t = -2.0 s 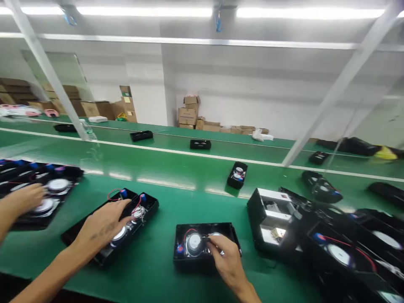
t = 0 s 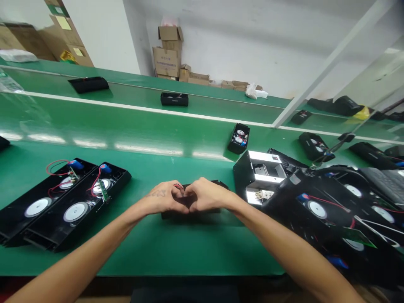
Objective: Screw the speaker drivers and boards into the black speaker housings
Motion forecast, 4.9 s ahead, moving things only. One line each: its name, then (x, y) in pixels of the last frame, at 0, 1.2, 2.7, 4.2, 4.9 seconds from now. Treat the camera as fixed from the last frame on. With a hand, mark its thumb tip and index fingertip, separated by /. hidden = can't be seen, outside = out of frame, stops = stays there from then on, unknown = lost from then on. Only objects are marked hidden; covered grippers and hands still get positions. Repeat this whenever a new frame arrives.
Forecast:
black speaker housing: (194, 200) (192, 200) (199, 214) (202, 215) (202, 213)
black electric screwdriver: (289, 190) (289, 190) (377, 193) (299, 214) outside
left hand: (188, 214)/(177, 210) (187, 212)/(177, 208) (185, 224)/(184, 226) (188, 225)/(189, 227) (188, 225)/(186, 224)
right hand: (192, 213)/(192, 208) (192, 211)/(193, 208) (327, 182)/(343, 178) (254, 208)/(261, 203) (344, 192)/(362, 188)

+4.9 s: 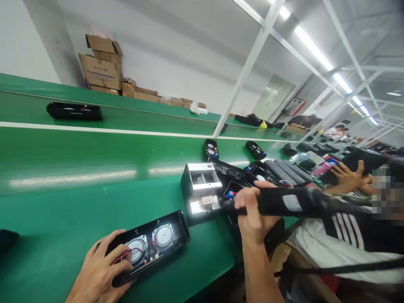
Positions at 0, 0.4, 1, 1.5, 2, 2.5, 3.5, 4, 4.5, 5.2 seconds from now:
black speaker housing: (148, 246) (148, 248) (152, 247) (151, 249) (150, 249) (151, 247) (146, 251) (148, 247) (145, 247) (141, 252)
black electric screwdriver: (278, 202) (256, 201) (220, 209) (240, 189) (187, 195) (252, 186) (191, 231) (148, 264) (242, 238) (285, 232)
left hand: (129, 271)/(125, 272) (130, 271)/(129, 274) (135, 272)/(130, 275) (135, 271)/(130, 275) (134, 272)/(132, 274) (135, 271)/(129, 274) (136, 270)/(137, 270) (133, 268)/(138, 267) (128, 272)/(129, 267) (212, 259)/(211, 268)
right hand: (236, 189)/(245, 183) (224, 197)/(231, 193) (191, 216)/(196, 206) (216, 181)/(227, 177) (158, 202)/(170, 198) (228, 182)/(236, 177) unknown

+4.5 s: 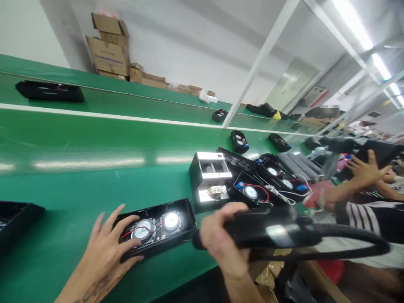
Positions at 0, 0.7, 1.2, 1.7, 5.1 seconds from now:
black electric screwdriver: (262, 230) (312, 227) (299, 234) (292, 230) (245, 196)
left hand: (142, 248)/(142, 243) (220, 245)/(218, 252) (200, 255)/(196, 260) (183, 262)/(175, 233) (217, 171)/(214, 177)
right hand: (210, 228)/(216, 214) (267, 221)/(271, 212) (262, 222)/(271, 209) (256, 224)/(264, 213) (223, 195)/(226, 191)

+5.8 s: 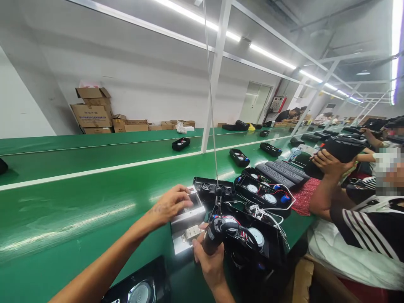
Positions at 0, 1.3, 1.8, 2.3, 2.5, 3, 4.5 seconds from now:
black speaker housing: (138, 290) (83, 208) (77, 213) stops
black electric screwdriver: (213, 236) hidden hidden (191, 229) stops
left hand: (192, 205)/(190, 213) (95, 206)/(92, 200) outside outside outside outside outside

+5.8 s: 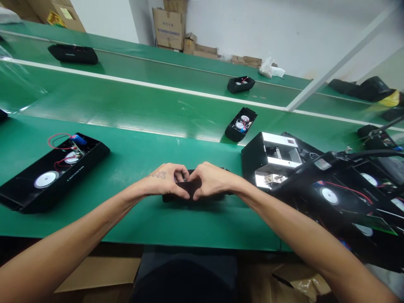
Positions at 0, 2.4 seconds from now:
black speaker housing: (196, 185) (199, 196)
black electric screwdriver: (312, 173) (353, 210)
left hand: (189, 198)/(187, 183) (185, 209)/(188, 210)
right hand: (193, 199)/(200, 191) (305, 192)/(319, 186)

